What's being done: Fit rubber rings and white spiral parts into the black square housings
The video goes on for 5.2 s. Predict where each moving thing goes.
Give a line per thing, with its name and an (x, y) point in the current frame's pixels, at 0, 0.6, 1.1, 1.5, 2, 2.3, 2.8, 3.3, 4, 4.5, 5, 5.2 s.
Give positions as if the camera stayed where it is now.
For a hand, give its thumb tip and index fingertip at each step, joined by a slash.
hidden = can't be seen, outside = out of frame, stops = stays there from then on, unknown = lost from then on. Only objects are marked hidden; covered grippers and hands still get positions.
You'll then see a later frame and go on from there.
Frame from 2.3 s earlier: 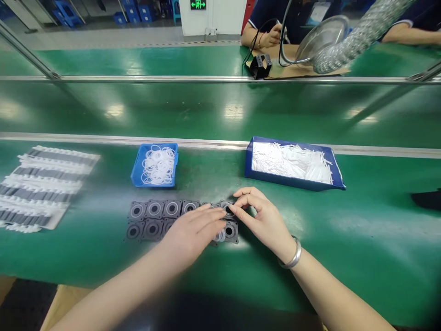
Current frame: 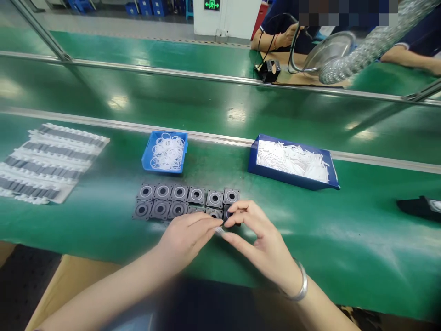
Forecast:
bunch of white rubber rings: (219, 230) (205, 230) (193, 230) (184, 229) (179, 227) (176, 225) (171, 223) hidden hidden hidden hidden hidden
left hand: (214, 228)/(222, 223) (205, 240)/(213, 236) (190, 223)/(198, 221) (182, 226)/(189, 220) (184, 237)/(192, 232) (184, 241)/(192, 235) (166, 223)/(171, 217) (166, 232)/(175, 227) (141, 216)/(143, 204) (155, 236)/(162, 224) (144, 231)/(151, 221) (139, 227)/(144, 218)
right hand: (230, 228)/(230, 225) (221, 213)/(219, 212) (207, 230)/(205, 222) (193, 227)/(195, 229) (199, 210)/(198, 209) (209, 216)/(197, 213) (178, 222)/(179, 223) (181, 204)/(181, 205) (158, 208)/(159, 210) (169, 206)/(158, 203) (155, 164)/(156, 164) (155, 164)/(156, 166)

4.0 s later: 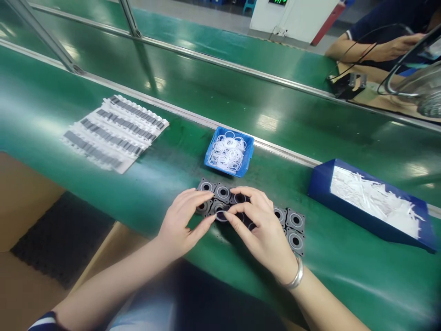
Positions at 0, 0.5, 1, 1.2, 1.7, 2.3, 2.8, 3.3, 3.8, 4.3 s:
white rubber ring: hidden hidden hidden hidden hidden hidden hidden hidden (213, 188) (209, 204)
left hand: (211, 217)/(217, 207) (209, 238)/(219, 228) (205, 231)/(215, 224) (202, 227)/(210, 220) (201, 218)/(198, 192) (202, 218)/(198, 192) (205, 167)/(203, 150) (210, 158)/(213, 146) (186, 190)/(195, 177) (192, 224)/(204, 213)
right hand: (229, 215)/(229, 217) (235, 214)/(222, 206) (218, 163)/(216, 163) (214, 162)/(214, 164) (217, 161)/(217, 162) (214, 165)/(216, 169) (215, 159)/(219, 163) (215, 159)/(218, 159) (211, 179)/(214, 183) (208, 197)/(203, 196)

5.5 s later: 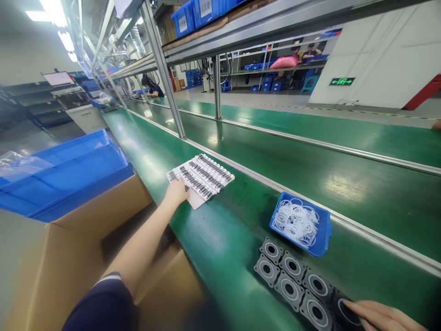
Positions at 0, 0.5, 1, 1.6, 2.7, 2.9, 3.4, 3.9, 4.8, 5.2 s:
bunch of white spiral rotors: (176, 184) (176, 181) (270, 258) outside outside outside outside outside outside (331, 313)
left hand: (188, 189)/(184, 184) (187, 189)/(185, 182) (273, 262)/(283, 236) (380, 320)/(380, 313) outside outside outside outside outside outside/(334, 289)

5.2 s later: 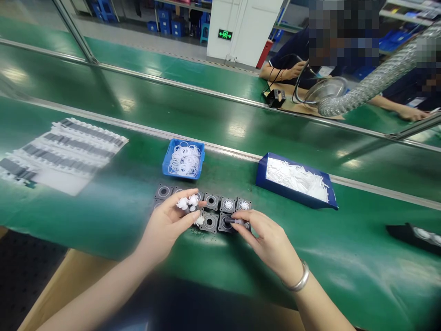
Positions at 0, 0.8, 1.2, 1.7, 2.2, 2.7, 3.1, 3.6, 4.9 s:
bunch of white spiral rotors: (191, 207) (190, 210) (186, 208) (191, 215) (184, 215) (180, 208) (163, 201) (161, 199) hidden
left hand: (200, 211)/(196, 192) (198, 219)/(192, 208) (194, 215)/(190, 205) (199, 222)/(198, 208) (194, 213)/(191, 208) (186, 208)/(188, 193) (171, 203)/(172, 187) (168, 199)/(165, 188) (81, 170)/(66, 157)
right hand: (238, 227)/(235, 219) (218, 200)/(216, 197) (216, 199)/(212, 195) (201, 227)/(200, 208) (211, 219)/(213, 212) (202, 234)/(197, 206) (201, 204)/(198, 194) (188, 209)/(182, 188) (217, 214)/(211, 200)

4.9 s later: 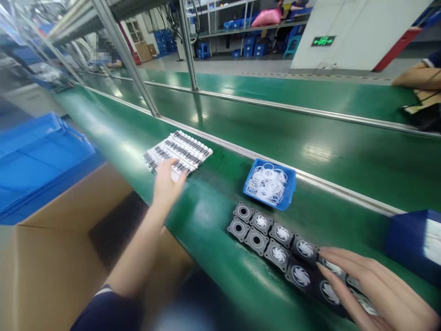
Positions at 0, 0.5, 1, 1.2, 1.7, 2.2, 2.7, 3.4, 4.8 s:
batch of black square housings: (291, 256) (291, 256) (291, 256) (291, 256) (291, 256) (291, 256) (291, 256) (291, 256) (367, 316)
small bunch of white spiral rotors: (153, 165) (150, 161) (175, 180) (194, 194) (244, 241) (243, 243) (228, 223) (227, 216) hidden
left hand: (186, 173)/(181, 162) (156, 169)/(153, 162) unknown

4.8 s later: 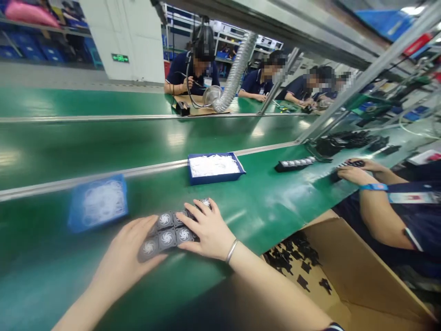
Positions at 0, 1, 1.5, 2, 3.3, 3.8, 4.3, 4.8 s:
batch of black square housings: (179, 229) (307, 184) (310, 181) (315, 177) (327, 174) stops
dark blue tray of white strips: (215, 167) (215, 167) (215, 167) (215, 167) hidden (249, 164) (259, 163) (262, 163)
left hand: (163, 249)/(160, 217) (303, 193)/(293, 176) (302, 201)/(288, 177) (303, 189)/(293, 174) unknown
right hand: (180, 246)/(179, 215) (345, 184)/(344, 174) (337, 182)/(344, 184) unknown

